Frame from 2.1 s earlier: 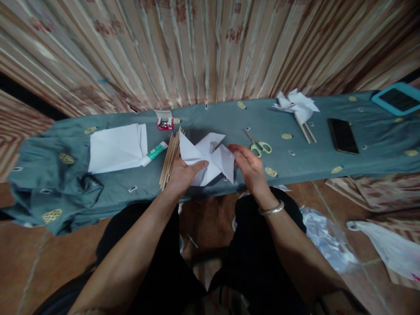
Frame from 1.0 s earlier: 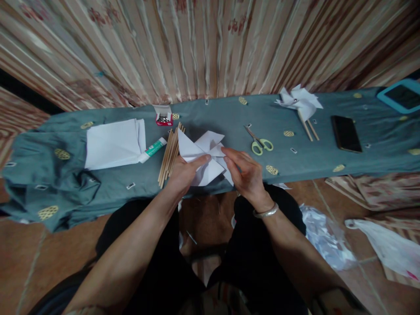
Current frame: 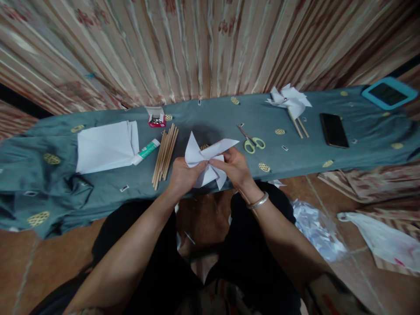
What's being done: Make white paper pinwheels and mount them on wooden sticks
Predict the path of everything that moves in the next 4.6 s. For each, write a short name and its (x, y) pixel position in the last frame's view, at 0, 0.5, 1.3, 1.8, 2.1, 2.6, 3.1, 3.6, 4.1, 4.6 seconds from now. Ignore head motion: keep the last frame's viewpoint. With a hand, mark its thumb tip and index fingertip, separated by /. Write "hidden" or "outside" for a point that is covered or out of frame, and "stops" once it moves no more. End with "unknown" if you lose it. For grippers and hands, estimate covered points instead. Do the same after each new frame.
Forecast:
white paper pinwheel: (209, 161) (209, 155) (214, 155) (210, 156) (185, 143) (183, 142) (187, 141) (189, 140) (187, 140) (190, 142)
left hand: (208, 162)/(204, 161) (208, 155)/(205, 156) (215, 156)/(211, 153) (213, 157)/(206, 151) (188, 143)/(181, 139) (184, 142)/(178, 138) (188, 140)/(183, 137) (190, 139)/(183, 137) (189, 140)/(183, 139) (191, 142)/(185, 139)
right hand: (207, 161)/(215, 149) (209, 152)/(217, 142) (215, 151)/(219, 144) (212, 154)/(216, 144) (248, 146)/(248, 142) (232, 153)/(226, 154) (226, 157)/(222, 154) (226, 155)/(221, 158) stops

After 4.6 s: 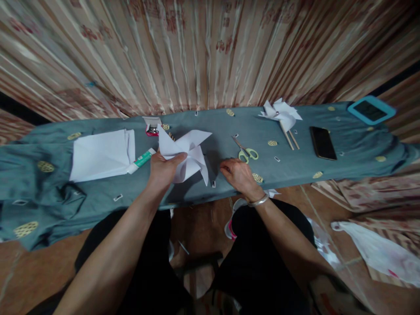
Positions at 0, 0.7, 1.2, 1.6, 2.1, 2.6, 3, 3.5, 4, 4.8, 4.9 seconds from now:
white paper pinwheel: (186, 154) (200, 158) (199, 159) (198, 160) (198, 160) (198, 161) (198, 161) (199, 164) (198, 165) (197, 162) (201, 163)
small metal thumbtack: (215, 165) (203, 160) (203, 160) (202, 162) (202, 163) (201, 165) (201, 165) (202, 168) (202, 168) (201, 162) (203, 164)
left hand: (188, 154)/(182, 150) (202, 159)/(198, 157) (203, 160)/(197, 158) (203, 161)/(197, 159) (203, 162)/(196, 161) (202, 163)/(195, 161) (202, 163)/(196, 160) (203, 167)/(198, 164) (204, 168)/(199, 162) (203, 162)/(195, 153) (205, 164)/(198, 155)
right hand: (222, 169)/(219, 169) (207, 165)/(202, 164) (204, 162)/(206, 162) (203, 164)/(206, 162) (204, 165)/(202, 165) (203, 168)/(202, 169) (202, 167)/(203, 169) (201, 171)/(204, 171) (201, 171)/(205, 169) (212, 155)/(213, 153) (210, 157)/(205, 160)

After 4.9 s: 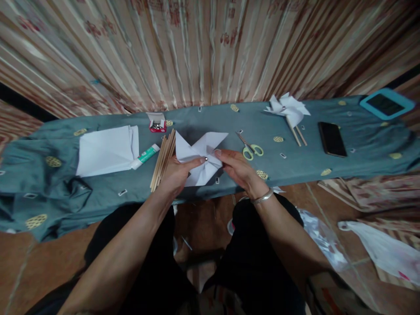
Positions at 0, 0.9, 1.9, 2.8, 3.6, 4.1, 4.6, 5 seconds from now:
white paper pinwheel: (204, 158) (206, 161) (206, 162) (206, 163) (204, 163) (202, 163) (206, 154) (221, 151)
small metal thumbtack: (206, 158) (207, 161) (206, 162) (207, 163) (204, 163) (203, 164) (207, 155) (222, 152)
left hand: (208, 159)/(201, 150) (207, 162)/(200, 157) (207, 162)/(200, 158) (207, 163)/(200, 160) (206, 164)/(200, 160) (206, 165)/(200, 162) (195, 160)/(190, 151) (176, 155)/(175, 155)
right hand: (213, 151)/(208, 156) (207, 162)/(207, 158) (207, 163)/(206, 159) (206, 164)/(206, 160) (205, 164)/(205, 159) (203, 165)/(203, 161) (208, 157)/(210, 154) (223, 153)/(223, 149)

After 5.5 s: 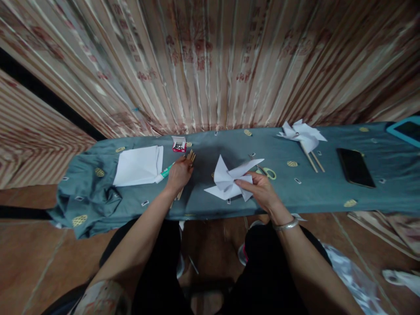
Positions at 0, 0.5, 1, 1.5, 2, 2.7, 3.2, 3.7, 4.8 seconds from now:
white paper pinwheel: (233, 179) (230, 183) (231, 184) (239, 187) (244, 187) (241, 186) (238, 187) stops
wooden stick: hidden hidden (191, 178) (216, 182) (224, 183) (226, 186) stops
left hand: (191, 168)/(193, 166) (191, 166)/(191, 166) (198, 169)/(199, 170) (228, 180)/(222, 178) (233, 180)/(229, 180) (230, 184)/(230, 185) (228, 185)/(229, 186) stops
right hand: (236, 182)/(235, 177) (232, 186)/(229, 181) (233, 186)/(230, 181) (245, 188)/(241, 189) (256, 185)/(247, 179) (252, 185)/(245, 179) (251, 186)/(244, 180) (250, 185)/(244, 181) (248, 188)/(242, 184)

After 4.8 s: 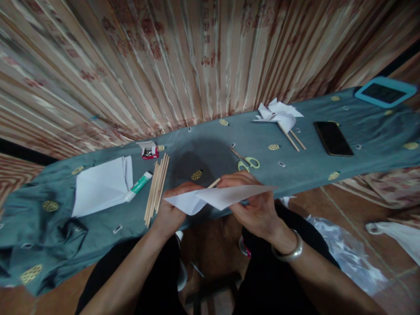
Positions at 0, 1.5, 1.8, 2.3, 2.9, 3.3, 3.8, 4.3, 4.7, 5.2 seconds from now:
white paper pinwheel: (213, 198) (211, 201) (211, 201) (210, 203) (211, 203) (211, 204) (210, 204) (210, 184) (204, 180) (200, 184)
wooden stick: (198, 197) (195, 199) (195, 200) (195, 199) (195, 199) (195, 200) (195, 200) (180, 201) (177, 200) (176, 201)
left hand: (203, 197)/(206, 196) (202, 199)/(205, 197) (201, 198)/(204, 196) (202, 201)/(205, 198) (201, 199)/(204, 197) (202, 198)/(204, 198) (202, 200)/(205, 198) (197, 193)/(201, 199) (191, 190)/(196, 199) (189, 195)/(192, 203)
right hand: (226, 193)/(216, 191) (225, 193)/(215, 191) (226, 193)/(216, 191) (223, 193)/(215, 193) (222, 194)/(215, 194) (222, 194)/(216, 194) (221, 195)/(216, 193) (213, 185)/(212, 184) (205, 180)/(205, 177) (200, 185)/(202, 180)

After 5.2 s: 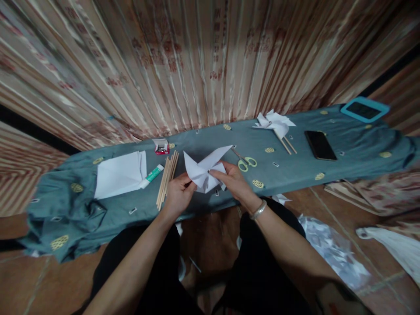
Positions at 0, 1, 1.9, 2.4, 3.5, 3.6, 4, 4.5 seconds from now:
wooden stick: (187, 185) hidden (176, 197) (178, 198) (182, 195) (182, 195) (183, 194) (178, 198)
left hand: (198, 180)/(200, 188) (203, 176)/(200, 176) (205, 178)/(200, 184) (211, 181)/(207, 181) (214, 176)/(207, 174) (213, 175)/(207, 174) (213, 174)/(208, 173) (211, 181)/(205, 178)
right hand: (208, 171)/(209, 170) (206, 174)/(206, 171) (203, 175)/(206, 176) (205, 175)/(209, 180) (209, 171)/(211, 180) (209, 170)/(211, 180) (208, 169)/(208, 177) (205, 176)/(206, 183)

